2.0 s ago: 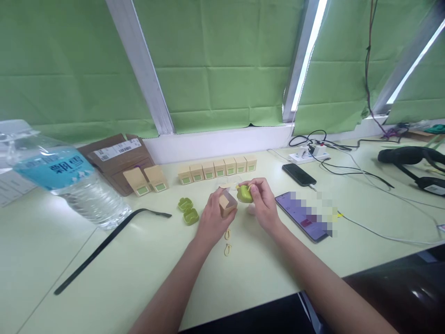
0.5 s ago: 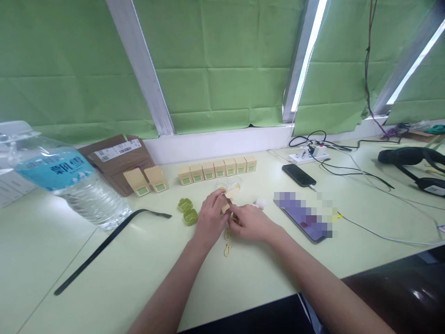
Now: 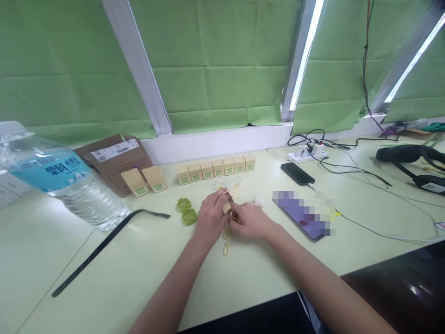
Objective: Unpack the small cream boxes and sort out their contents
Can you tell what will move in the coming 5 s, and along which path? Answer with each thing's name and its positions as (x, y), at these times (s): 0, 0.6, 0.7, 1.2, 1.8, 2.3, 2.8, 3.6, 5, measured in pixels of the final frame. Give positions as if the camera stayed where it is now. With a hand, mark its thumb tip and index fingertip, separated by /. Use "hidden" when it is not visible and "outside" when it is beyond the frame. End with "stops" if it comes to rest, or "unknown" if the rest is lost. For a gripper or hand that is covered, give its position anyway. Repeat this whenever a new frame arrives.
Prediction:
small cream box: (227, 205) (223, 201) (222, 202) (223, 202) (226, 205) (223, 203) (227, 205) (166, 182) (167, 177)
green plastic case: hidden (241, 212) (241, 212) (239, 212) (239, 215) (246, 202) (246, 203) (245, 205) (243, 206)
left hand: (225, 210)/(232, 198) (230, 207)/(223, 195) (230, 206)/(220, 196) (226, 208)/(223, 192) (226, 209)/(227, 198) (234, 209)/(220, 191) (225, 199)/(224, 187) (173, 177)/(160, 170) (235, 195)/(240, 193)
right hand: (232, 219)/(229, 214) (230, 210)/(228, 209) (230, 209)/(228, 209) (230, 210)/(226, 208) (229, 214)/(229, 212) (235, 198)/(237, 199) (238, 194)/(239, 195) (237, 196)/(237, 199) (232, 203)/(233, 203)

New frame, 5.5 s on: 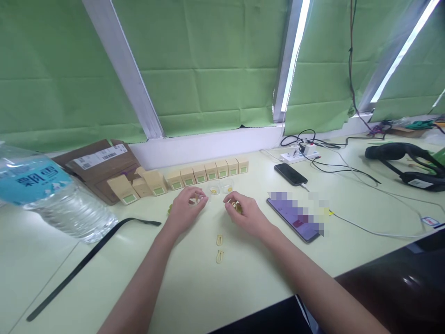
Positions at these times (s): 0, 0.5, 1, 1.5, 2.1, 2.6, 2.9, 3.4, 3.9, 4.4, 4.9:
green plastic case: (237, 207) (234, 213) (232, 220) (228, 218) (220, 213) (222, 201) (225, 203) (228, 203) (229, 204) (227, 205) (225, 206)
small clear plastic bag: (196, 199) (203, 190) (197, 192) stops
left hand: (207, 197)/(205, 197) (205, 192)/(200, 194) (221, 202)/(222, 204) (227, 207)/(228, 212) (216, 200)/(214, 199) (221, 205)/(213, 194) (225, 210)/(224, 200) (228, 211)/(226, 197) (226, 213)/(228, 202) (224, 213)/(228, 204) (223, 210)/(223, 200)
right hand: (227, 205)/(225, 205) (224, 212)/(223, 218) (227, 203)/(222, 198) (227, 204)/(221, 202) (219, 220)/(215, 201) (224, 207)/(224, 194) (225, 205)/(222, 196) (225, 205)/(221, 199) (226, 205)/(222, 198) (226, 205)/(220, 201) (225, 203)/(220, 197)

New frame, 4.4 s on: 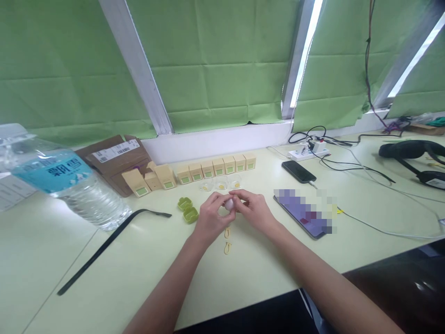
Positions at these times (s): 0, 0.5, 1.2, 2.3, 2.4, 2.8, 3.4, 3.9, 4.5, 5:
green plastic case: (234, 199) (232, 200) (231, 199) (248, 186) (247, 186) (243, 185) (227, 199) stops
small white rounded piece: (229, 204) (227, 199) (223, 199) (237, 197) hidden hidden hidden hidden hidden hidden
yellow loop strap: hidden hidden hidden hidden hidden (252, 185) (235, 196) (234, 195) hidden hidden
left hand: (232, 207)/(235, 198) (230, 204)/(231, 194) (225, 198)/(227, 189) (243, 199)/(243, 199) (247, 198)/(246, 200) (247, 198)/(250, 201) (234, 209)/(230, 192) (227, 203)/(221, 192) (222, 197)/(222, 197) (226, 202)/(225, 200)
right hand: (234, 199)/(228, 195) (233, 197)/(227, 192) (231, 200)/(227, 192) (254, 183)/(248, 175) unknown

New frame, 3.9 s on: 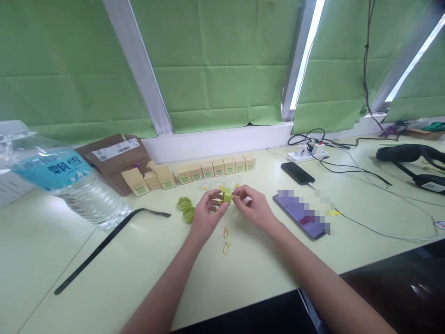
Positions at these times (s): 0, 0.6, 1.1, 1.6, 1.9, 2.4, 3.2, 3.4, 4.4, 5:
yellow loop strap: (234, 196) hidden hidden hidden hidden (231, 194) hidden hidden (222, 203) (209, 196)
left hand: (227, 204)/(221, 193) (222, 197)/(223, 197) (226, 202)/(225, 200) (226, 205)/(226, 201) (226, 203)/(227, 200) (221, 200)/(224, 198) (227, 202)/(226, 204) (231, 206)/(227, 207) (232, 206)/(229, 208) (214, 197)/(211, 197)
right hand: (235, 198)/(234, 198) (232, 200)/(230, 199) (232, 201)/(232, 201) (232, 201)/(231, 201) (232, 199)/(230, 198) (235, 197)/(231, 195) (233, 199)/(230, 198) (231, 201)/(227, 190) (227, 208)/(225, 196) (230, 206)/(228, 193)

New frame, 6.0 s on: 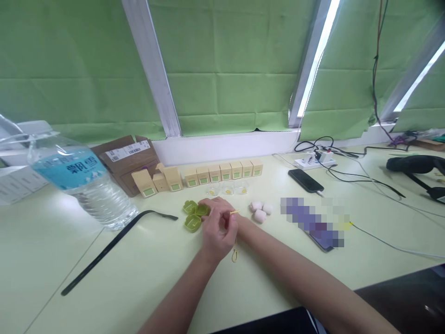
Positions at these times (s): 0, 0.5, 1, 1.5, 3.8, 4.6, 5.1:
yellow loop strap: (234, 212) (230, 206) (236, 209) (238, 237) (242, 241) stops
left hand: (235, 217)/(234, 213) (229, 208)/(229, 208) (236, 214)/(240, 215) (235, 237)/(243, 238) (167, 164)/(162, 167) (154, 172)/(157, 169) (156, 177)/(161, 173)
right hand: (206, 218)/(197, 214) (239, 203)/(234, 201) (241, 207)/(238, 206) (244, 207)/(239, 209) (238, 215)/(249, 229) stops

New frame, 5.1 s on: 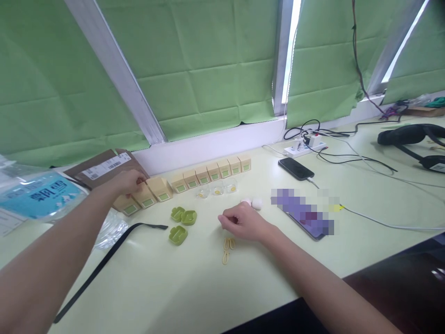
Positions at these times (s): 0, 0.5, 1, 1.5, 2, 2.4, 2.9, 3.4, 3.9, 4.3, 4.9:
small cream box: (178, 184) (178, 184) (180, 182) (198, 187) (223, 209) (220, 204) (221, 206) (216, 210) (217, 222) stops
left hand: (141, 190)/(146, 185) (158, 183)/(159, 166) (184, 183)/(185, 174) (200, 181)/(192, 173) (216, 202)/(218, 199) (207, 202)/(218, 195) (214, 204)/(222, 198) (217, 205)/(217, 196) (211, 203)/(218, 209) stops
right hand: (222, 219)/(234, 231) (222, 219)/(235, 231) (222, 218)/(234, 230) (223, 208)/(227, 212) (219, 218)/(216, 198) (223, 209)/(223, 191) (229, 199)/(226, 189) (228, 201)/(222, 193) (221, 216)/(216, 208) (222, 220)/(214, 209) (227, 220)/(215, 210)

